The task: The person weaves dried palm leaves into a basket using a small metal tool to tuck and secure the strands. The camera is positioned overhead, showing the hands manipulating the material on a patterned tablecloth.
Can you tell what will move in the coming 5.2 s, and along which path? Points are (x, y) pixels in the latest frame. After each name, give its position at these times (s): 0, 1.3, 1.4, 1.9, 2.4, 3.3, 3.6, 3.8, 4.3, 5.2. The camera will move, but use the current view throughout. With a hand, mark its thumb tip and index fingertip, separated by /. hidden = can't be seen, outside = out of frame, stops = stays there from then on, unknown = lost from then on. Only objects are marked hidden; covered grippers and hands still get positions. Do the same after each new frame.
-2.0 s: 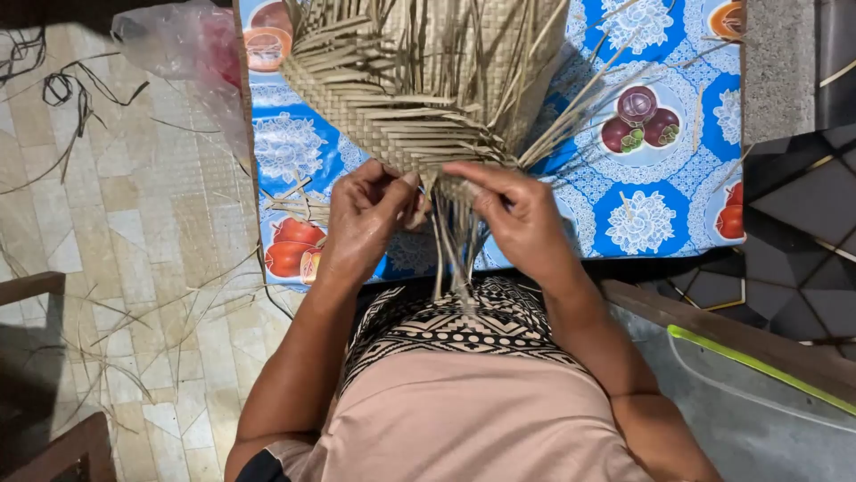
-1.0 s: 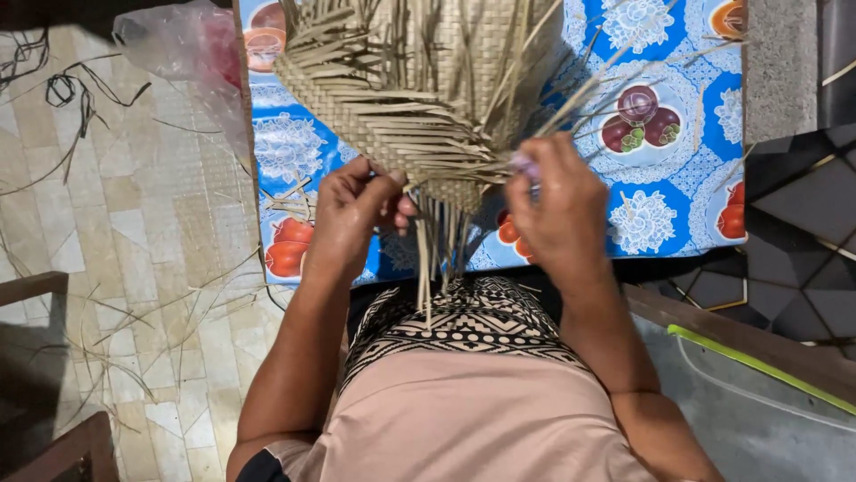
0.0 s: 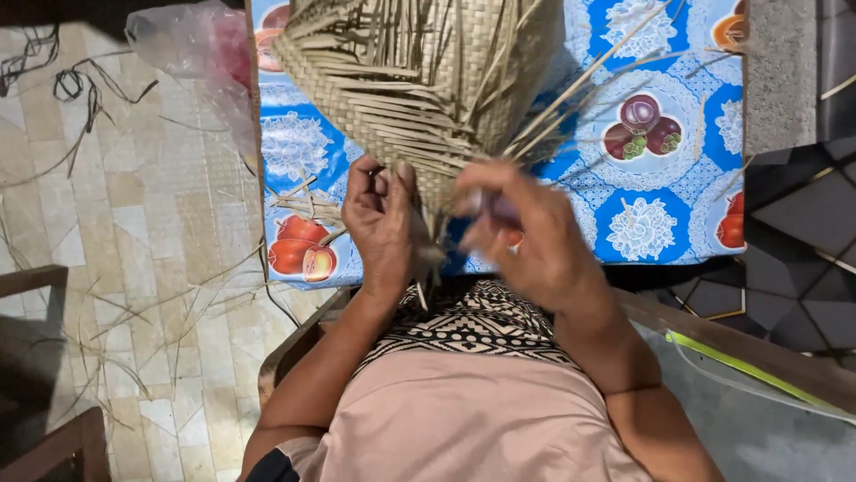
woven palm leaf basket: (421, 80) (427, 82) (427, 80) (432, 78) (439, 76) (433, 81) (432, 79) stops
purple-handled metal weaving tool: (492, 205) hidden hidden (465, 189) (476, 190) (475, 194) (470, 190) (466, 191) (467, 192) (462, 199)
left hand: (403, 173)/(387, 163) (412, 173)/(416, 189) (406, 171)/(413, 192) (423, 179)/(431, 187) (427, 227)/(434, 221) (428, 201)/(425, 195) (426, 206)/(420, 199) (425, 201)/(420, 196) (432, 198)/(423, 194) (412, 172)/(413, 192)
right hand: (464, 232)/(457, 190) (454, 191)/(457, 181) (449, 192)/(455, 183) (453, 192)/(457, 178) (471, 189)/(466, 181) (457, 194)/(451, 182) (453, 190)/(451, 175) (451, 189)/(445, 178) (451, 191)/(446, 182) (458, 190)/(431, 171)

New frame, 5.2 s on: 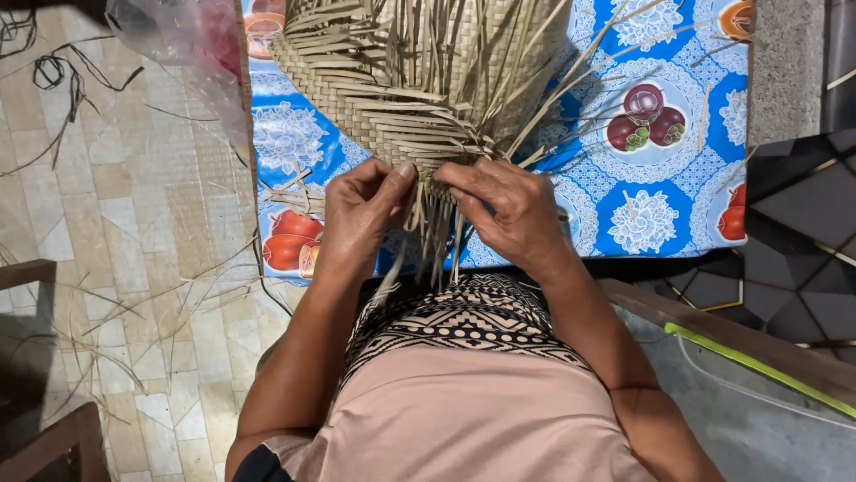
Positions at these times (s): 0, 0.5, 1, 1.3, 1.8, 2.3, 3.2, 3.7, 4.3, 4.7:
purple-handled metal weaving tool: (463, 195) (472, 193) (481, 191) (486, 189) (491, 197) (507, 178) (596, 200) (479, 184) (462, 192) (457, 177)
left hand: (410, 167)/(412, 188) (428, 162)/(415, 187) (419, 173)/(408, 186) (420, 170)/(405, 185) (420, 171)/(406, 184) (392, 152)/(386, 178) (414, 156)/(407, 165) (416, 171)/(396, 161) (380, 165)/(396, 199) (397, 157)/(407, 190)
right hand: (459, 186)/(431, 166) (455, 190)/(431, 172) (466, 182)/(438, 166) (467, 186)/(442, 170) (464, 183)/(443, 164) (494, 177)/(468, 160) (594, 203)/(593, 171) (461, 182)/(464, 178) (462, 192)/(450, 181) (456, 183)/(462, 170)

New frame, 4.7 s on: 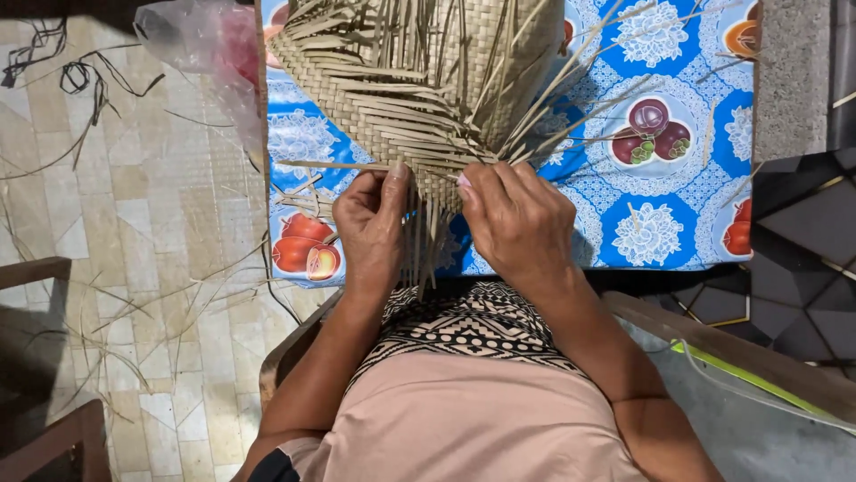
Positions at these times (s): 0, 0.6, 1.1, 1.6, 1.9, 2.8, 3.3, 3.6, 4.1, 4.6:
woven palm leaf basket: (425, 78) (430, 73) (430, 70) (436, 73) (431, 79) (425, 82) (424, 81) (422, 82) (406, 82) (402, 83)
purple-handled metal weaving tool: (464, 182) (469, 189) (468, 177) (471, 184) (469, 189) (471, 193) (462, 197) (475, 201) (496, 208) (519, 215)
left hand: (406, 161)/(415, 194) (431, 175)/(433, 194) (423, 191)/(415, 178) (428, 226)/(433, 225) (420, 199)/(421, 192) (423, 201)/(420, 195) (384, 160)/(382, 166) (402, 168)/(404, 198) (373, 157)/(371, 177) (382, 175)/(386, 172)
right hand: (463, 187)/(469, 175) (455, 189)/(452, 177) (464, 181)/(464, 168) (469, 185)/(464, 175) (459, 187)/(454, 177) (455, 192)/(447, 178) (455, 191)/(438, 175) (467, 191)/(442, 171) (511, 187)/(484, 167) (488, 226)/(493, 185)

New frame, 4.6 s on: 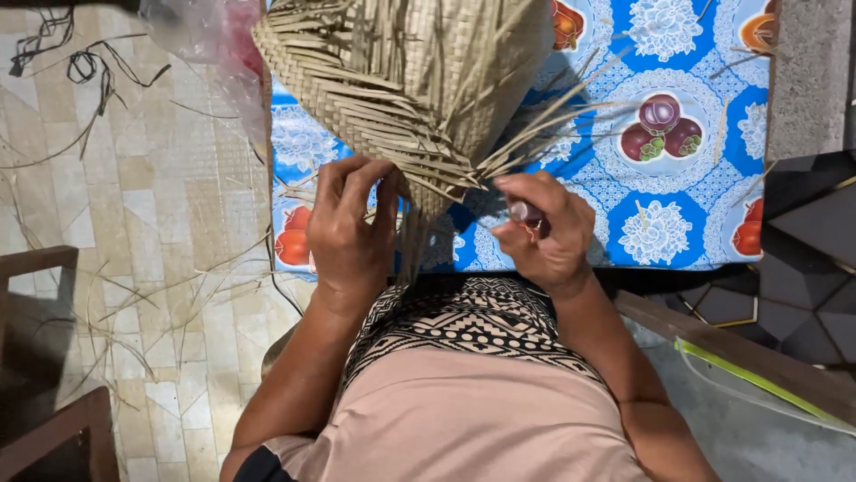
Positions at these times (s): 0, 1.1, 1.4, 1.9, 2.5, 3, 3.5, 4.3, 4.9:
purple-handled metal weaving tool: (526, 214) (418, 202) (427, 196) (426, 198) (441, 203) (442, 236) (487, 235) (489, 195) (452, 199)
left hand: (388, 172)/(392, 169) (374, 180)/(355, 156) (359, 165)/(362, 180) (398, 189)/(382, 195) (372, 157)/(384, 184) (401, 192)/(387, 194) (395, 180)/(393, 193) (410, 204)/(401, 195) (407, 204)/(406, 196)
right hand: (494, 225)/(500, 183) (402, 195)/(396, 193) (410, 191)/(408, 193) (407, 191)/(407, 194) (435, 197)/(430, 197) (435, 223)/(434, 210) (486, 233)/(490, 196) (501, 206)/(488, 190) (455, 202)/(453, 191)

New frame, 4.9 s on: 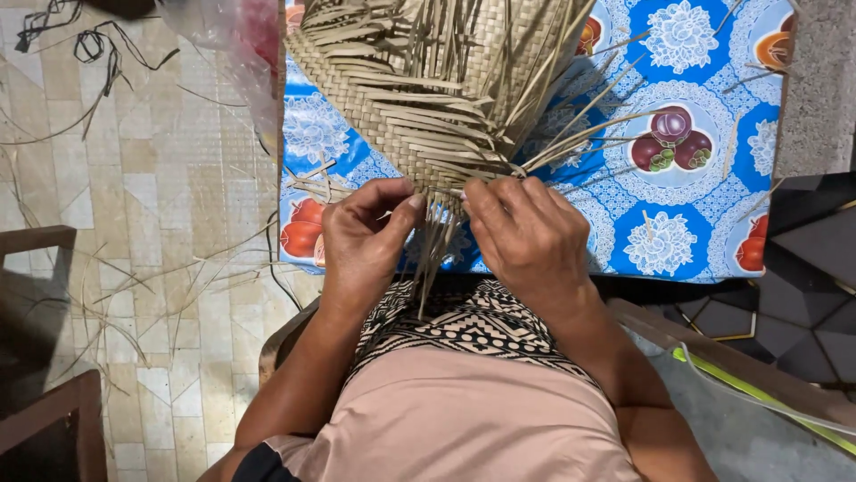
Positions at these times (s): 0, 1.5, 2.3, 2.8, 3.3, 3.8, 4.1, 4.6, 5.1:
woven palm leaf basket: (433, 80) (429, 65) (421, 65) (422, 64) (421, 71) stops
purple-handled metal weaving tool: (465, 197) (438, 175) (422, 174) (423, 181) (418, 185) stops
left hand: (418, 200)/(418, 192) (389, 205)/(389, 219) (396, 198)/(393, 189) (390, 212)/(405, 213) (398, 202)/(392, 195) stops
right hand: (468, 200)/(467, 189) (438, 179)/(432, 165) (421, 177)/(413, 166) (421, 184)/(415, 173) (417, 187)/(409, 176) stops

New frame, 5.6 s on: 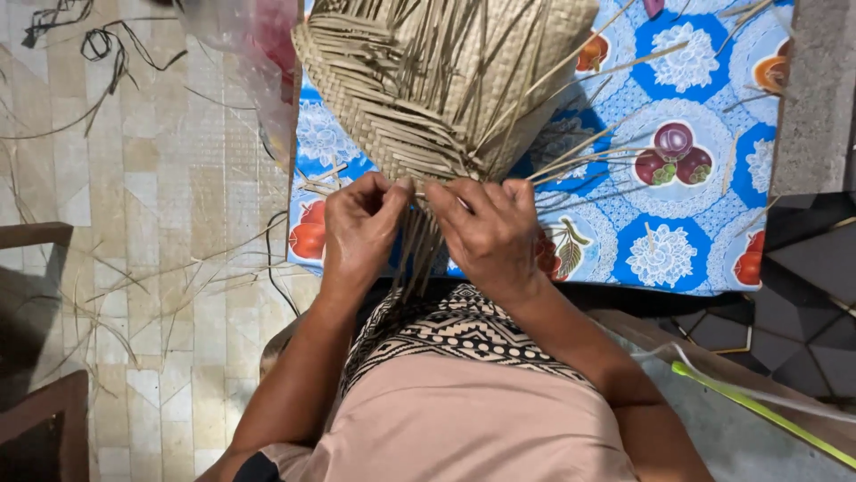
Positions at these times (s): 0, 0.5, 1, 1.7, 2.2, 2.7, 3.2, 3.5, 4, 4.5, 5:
purple-handled metal weaving tool: (461, 203) (482, 212) hidden hidden hidden (490, 208) (462, 230) (494, 195) (483, 194) (473, 192) (464, 191)
left hand: (406, 181)/(405, 209) (411, 192)/(411, 202) (422, 189)/(415, 205) (398, 173)/(397, 189) (431, 219)/(393, 171) (413, 193)/(403, 176) (438, 210)/(403, 175) (401, 182)/(413, 212) (407, 181)/(419, 209) (415, 190)/(422, 224) (435, 203)/(441, 200)
right hand: (435, 196)/(419, 182) (454, 207)/(442, 195) (460, 217)/(447, 202) (511, 211)/(503, 203) (526, 251)/(517, 247) (472, 215)/(478, 195) (448, 228)/(451, 228) (495, 200)/(482, 182) (474, 204)/(457, 189) (468, 207)/(460, 195) (464, 197)/(466, 183)

